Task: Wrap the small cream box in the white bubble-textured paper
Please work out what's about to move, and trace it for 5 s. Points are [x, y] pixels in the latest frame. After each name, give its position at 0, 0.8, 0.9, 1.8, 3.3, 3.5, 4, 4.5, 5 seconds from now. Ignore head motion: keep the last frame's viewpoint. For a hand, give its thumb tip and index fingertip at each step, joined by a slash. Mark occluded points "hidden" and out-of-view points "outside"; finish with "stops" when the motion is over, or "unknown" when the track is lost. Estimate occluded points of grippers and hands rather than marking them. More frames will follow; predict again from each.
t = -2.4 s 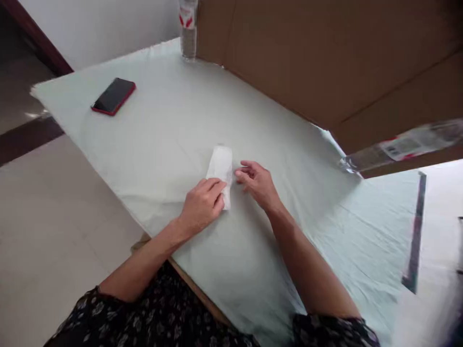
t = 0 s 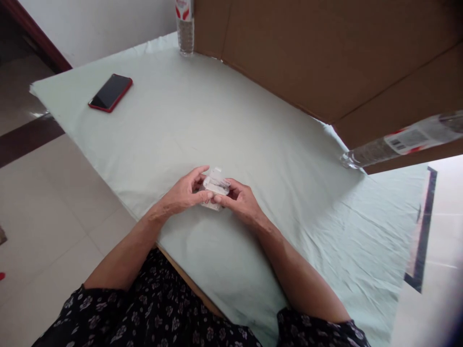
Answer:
small cream box: [215, 200] [214, 197] [214, 196] [211, 190] [212, 186] [212, 190] [210, 192] [209, 190] [210, 204]
left hand: [214, 192]/[212, 168] [214, 193]/[212, 166] [214, 192]/[213, 166] [210, 180]/[211, 170] [200, 177]/[200, 167] [201, 178]/[201, 167] [204, 181]/[203, 168] [208, 200]/[214, 172] [209, 199]/[208, 166]
right hand: [213, 196]/[212, 186] [213, 168]/[215, 176] [214, 168]/[216, 174] [215, 180]/[208, 180] [211, 198]/[218, 167] [211, 200]/[218, 173] [220, 197]/[218, 188] [217, 183]/[215, 187] [231, 147]/[230, 155]

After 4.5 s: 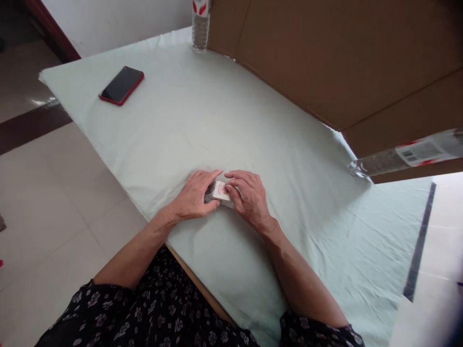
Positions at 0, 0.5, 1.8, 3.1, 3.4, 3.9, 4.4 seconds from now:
small cream box: [221, 191] [222, 205] [222, 196] [227, 186] [227, 186] [224, 186] [294, 187]
white bubble-textured paper: [219, 192] [226, 190] [232, 177] [227, 168] [232, 173] [225, 184] [226, 179]
left hand: [217, 200]/[224, 172] [220, 200]/[220, 166] [215, 184]/[210, 170] [185, 167]/[185, 156] [216, 184]/[224, 164] [205, 187]/[202, 180] [203, 207]/[206, 182]
right hand: [228, 184]/[225, 188] [247, 149]/[244, 157] [247, 171]/[249, 177] [239, 192]/[243, 175] [242, 191]/[242, 171] [231, 194]/[227, 184] [286, 189]/[299, 176]

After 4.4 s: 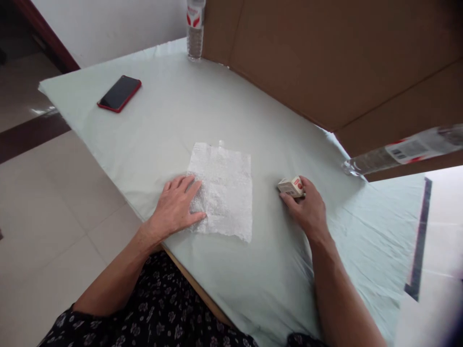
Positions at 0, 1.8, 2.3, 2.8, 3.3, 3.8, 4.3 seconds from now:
small cream box: [291, 188] [293, 189] [293, 189] [290, 187] [222, 178] stops
white bubble-textured paper: [221, 191] [221, 191] [221, 191] [221, 191] [221, 191] [221, 191] [224, 171]
left hand: [201, 210]/[204, 184] [211, 204]/[212, 179] [210, 202]/[213, 180] [211, 204]/[214, 175] [212, 207]/[213, 166] [204, 215]/[210, 185] [203, 194]/[206, 196]

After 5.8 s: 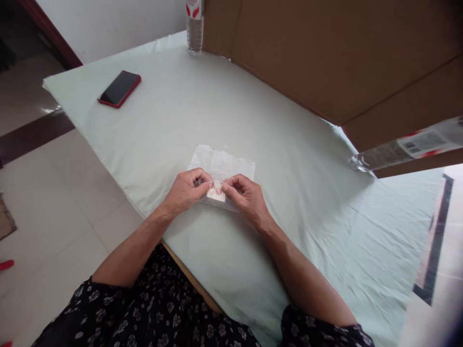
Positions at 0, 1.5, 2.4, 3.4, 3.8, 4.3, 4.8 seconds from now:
small cream box: [216, 193] hidden hidden [221, 199] stops
white bubble-textured paper: [221, 174] [218, 176] [222, 175] [233, 184] [233, 185] [231, 184] [229, 179]
left hand: [211, 184]/[210, 187] [184, 187]/[187, 177] [204, 186]/[198, 188] [215, 197]/[219, 195] [215, 197]/[223, 191] [215, 200]/[221, 198] [216, 199]/[220, 200]
right hand: [223, 186]/[226, 190] [207, 200]/[204, 196] [208, 205]/[208, 197] [244, 202]/[261, 183] [243, 194]/[259, 179] [245, 202]/[260, 188] [230, 193]/[247, 171]

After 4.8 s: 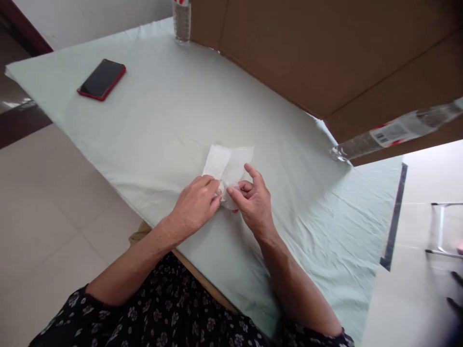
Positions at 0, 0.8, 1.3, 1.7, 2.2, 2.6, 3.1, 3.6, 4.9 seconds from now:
white bubble-textured paper: [227, 172] [220, 169] [222, 172] [220, 172] [222, 171] [220, 183] [215, 198] [218, 182] [217, 181]
left hand: [214, 192]/[218, 193] [215, 194]/[221, 177] [214, 193]/[223, 176] [217, 195]/[228, 186] [214, 192]/[225, 185] [214, 191]/[210, 168] [207, 195]/[210, 188] [211, 185]/[214, 177] [217, 183]/[219, 165]
right hand: [228, 186]/[242, 164] [226, 203]/[222, 165] [235, 174]/[240, 161] [218, 166]/[224, 161] [223, 163]/[222, 161] [222, 179]/[221, 179] [221, 203]/[214, 193] [220, 183]/[216, 179] [216, 157]/[218, 163]

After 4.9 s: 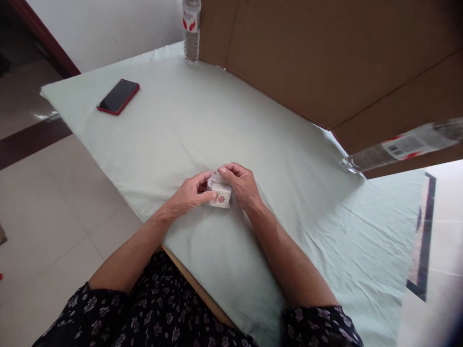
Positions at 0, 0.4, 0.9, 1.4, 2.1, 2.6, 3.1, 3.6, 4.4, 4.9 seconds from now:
small cream box: [220, 198] [219, 194] [216, 190] [218, 187] [217, 188] [219, 187] [219, 188] [217, 187] [218, 189] [220, 194]
left hand: [219, 194]/[222, 176] [218, 187]/[219, 179] [216, 183]/[217, 177] [213, 184]/[213, 174] [212, 185]/[213, 174] [207, 184]/[206, 170] [209, 187]/[209, 172] [211, 190]/[210, 173] [213, 193]/[211, 170] [213, 202]/[217, 167]
right hand: [219, 168]/[221, 174] [218, 177]/[217, 183] [220, 189]/[214, 182] [217, 195]/[214, 183] [214, 197]/[216, 184] [225, 193]/[229, 176] [224, 192]/[227, 176] [222, 188]/[220, 182] [224, 180]/[219, 185] [231, 165]/[229, 172]

